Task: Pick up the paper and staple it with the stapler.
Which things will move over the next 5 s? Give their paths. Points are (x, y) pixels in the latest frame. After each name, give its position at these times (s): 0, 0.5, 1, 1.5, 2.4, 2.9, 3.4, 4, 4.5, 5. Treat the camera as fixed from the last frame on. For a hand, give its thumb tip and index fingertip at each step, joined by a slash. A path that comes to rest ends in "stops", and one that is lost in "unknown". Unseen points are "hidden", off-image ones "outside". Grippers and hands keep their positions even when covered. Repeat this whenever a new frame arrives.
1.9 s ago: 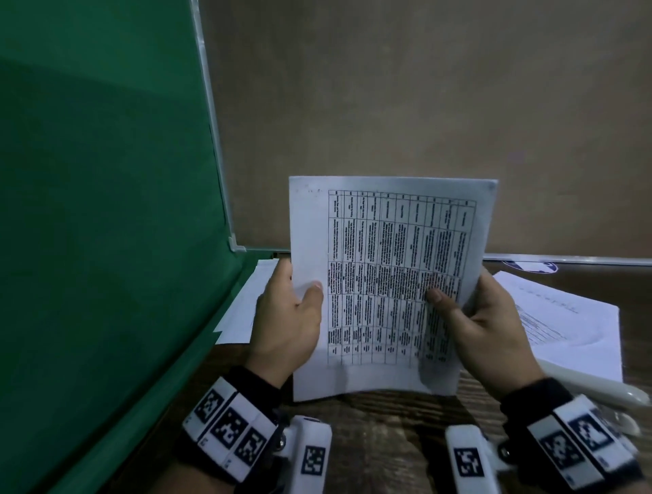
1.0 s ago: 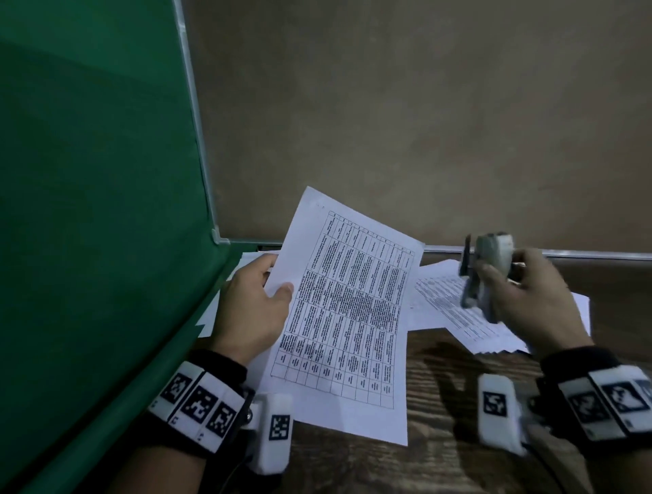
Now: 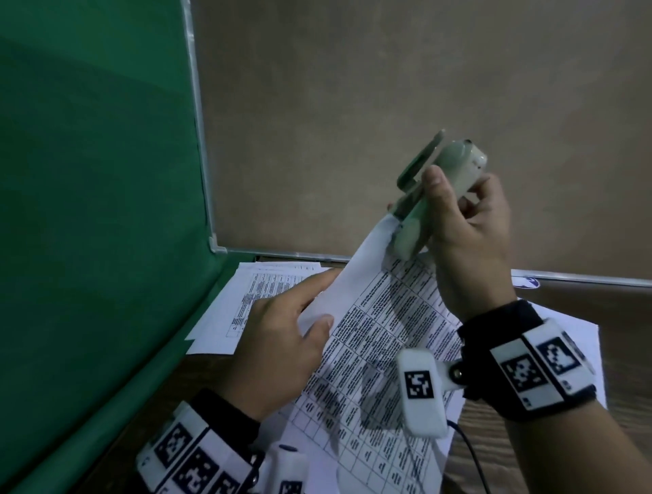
pale gray stapler: (436, 191) (455, 185) (462, 188) (492, 218) (531, 334) (602, 340) (612, 335) (552, 320) (493, 309) (480, 304)
stack of printed sheets: (369, 356) (376, 371) (376, 386) (337, 351) (309, 337) (244, 323) stops
stack of printed sheets: (459, 323) (459, 323) (459, 323) (459, 323) (459, 323) (459, 323) (449, 318) (412, 258) (383, 285) (385, 309)
left hand: (327, 312)/(342, 263) (338, 317)/(361, 267) (348, 324)/(372, 276) (292, 338)/(291, 311) (336, 319)/(337, 311) (500, 391)/(466, 347) (489, 369)/(495, 346) (358, 260)/(364, 262) (295, 308)/(319, 285) (351, 349)/(361, 303)
right hand: (429, 164)/(440, 180) (463, 161)/(455, 177) (465, 158)/(468, 182) (512, 186)/(506, 202) (539, 300)/(510, 315) (626, 315)/(580, 315) (633, 309)/(597, 315) (548, 284)/(529, 283) (455, 292)/(490, 277) (437, 307)/(471, 275)

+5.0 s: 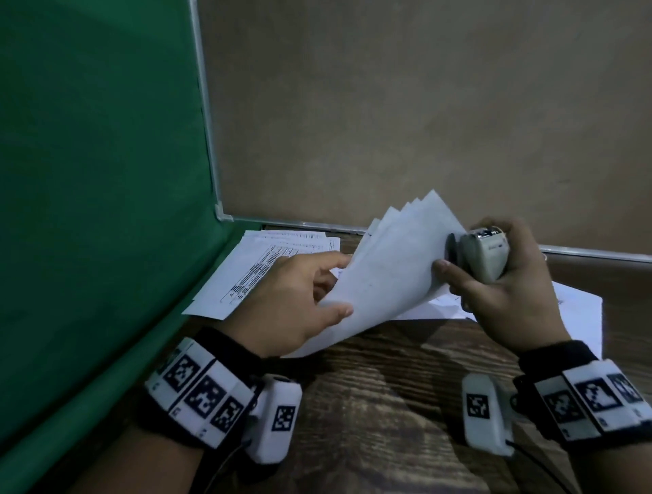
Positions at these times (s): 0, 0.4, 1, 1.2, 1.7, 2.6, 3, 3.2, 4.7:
pale gray stapler: (481, 257) (420, 289) (392, 310) (390, 309) (394, 304) (389, 307) (384, 307) (386, 307) (400, 309)
stack of printed sheets: (387, 270) (358, 311) (351, 321) (350, 326) (350, 321) (351, 327) (348, 334) (347, 334) (361, 321)
left hand: (352, 306)/(363, 263) (341, 306)/(364, 271) (354, 318)/(364, 293) (354, 317)/(364, 294) (349, 321)/(359, 293) (358, 320)/(364, 288) (354, 320)/(362, 295) (362, 320)/(371, 290) (355, 321)/(367, 278)
right hand: (439, 266)/(476, 236) (398, 291)/(414, 262) (374, 322)/(387, 300) (368, 322)/(384, 300) (373, 316)/(393, 298) (366, 318)/(386, 299) (363, 317)/(382, 299) (365, 315)/(383, 299) (377, 325)/(392, 303)

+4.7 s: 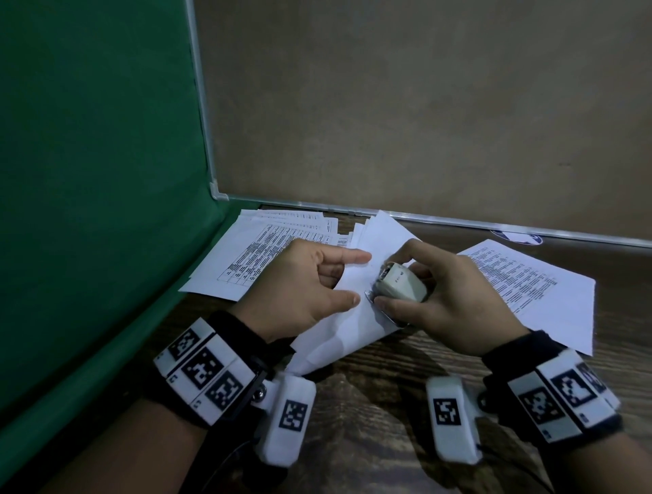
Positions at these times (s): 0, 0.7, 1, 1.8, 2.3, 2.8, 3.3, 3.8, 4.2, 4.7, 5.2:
pale gray stapler: (400, 286) (395, 288) (396, 287) (393, 288) (402, 276) (396, 282) (407, 274) (393, 280) (394, 279) (396, 280) (484, 231)
stack of printed sheets: (359, 300) (356, 301) (355, 300) (355, 303) (358, 291) (358, 299) (359, 288) (352, 304) (355, 301) (351, 308) (385, 280)
left hand: (355, 298)/(368, 256) (354, 302)/(366, 261) (354, 301)/(368, 261) (352, 298)/(370, 263) (349, 293)/(365, 260) (359, 293)/(372, 264) (344, 282)/(356, 257) (357, 289)/(364, 260) (361, 288)/(367, 259) (358, 293)/(364, 268) (339, 281)/(374, 235)
right hand: (377, 302)/(393, 280) (376, 304)/(389, 280) (373, 298)/(391, 281) (368, 299)/(386, 278) (374, 282)/(395, 262) (377, 295)/(393, 277) (382, 286)/(401, 264) (370, 291)/(387, 268) (374, 288)/(386, 266) (369, 290)/(389, 266) (452, 220)/(485, 217)

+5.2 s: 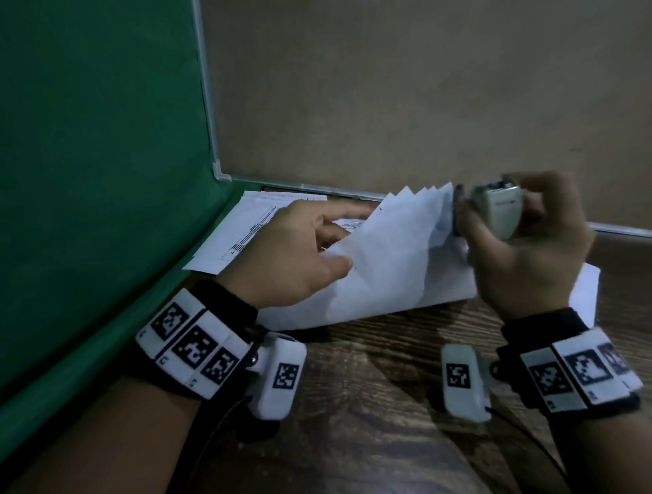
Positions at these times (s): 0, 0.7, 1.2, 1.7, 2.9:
pale gray stapler: (495, 211) (464, 236) (431, 250) (412, 249) (421, 243)
stack of printed sheets: (392, 260) (373, 231) (346, 267) (360, 284) (395, 303)
left hand: (345, 260)/(382, 213) (302, 164)/(312, 171) (275, 222)/(287, 199) (325, 243)/(310, 222) (380, 256)/(397, 221)
right hand: (463, 199)/(497, 196) (430, 236)/(456, 221) (402, 262)/(416, 243) (388, 263)/(396, 242) (387, 250)/(407, 241)

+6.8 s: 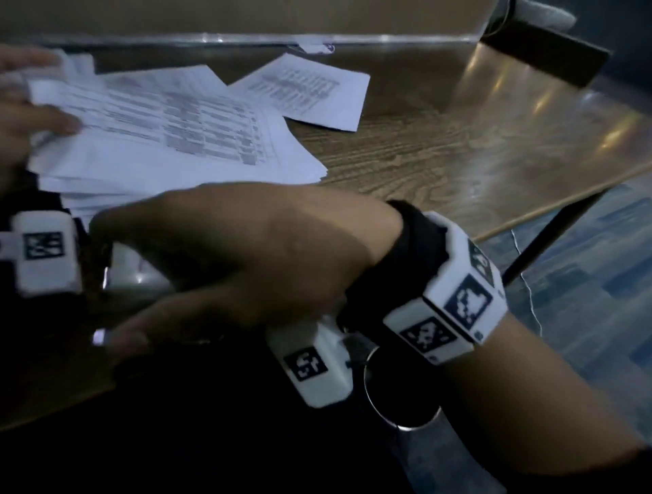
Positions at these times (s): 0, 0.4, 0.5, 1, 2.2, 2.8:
pale gray stapler: hidden (243, 122) (268, 120) (322, 114) stops
stack of printed sheets: hidden (148, 139) (134, 125) (55, 12) outside (96, 55)

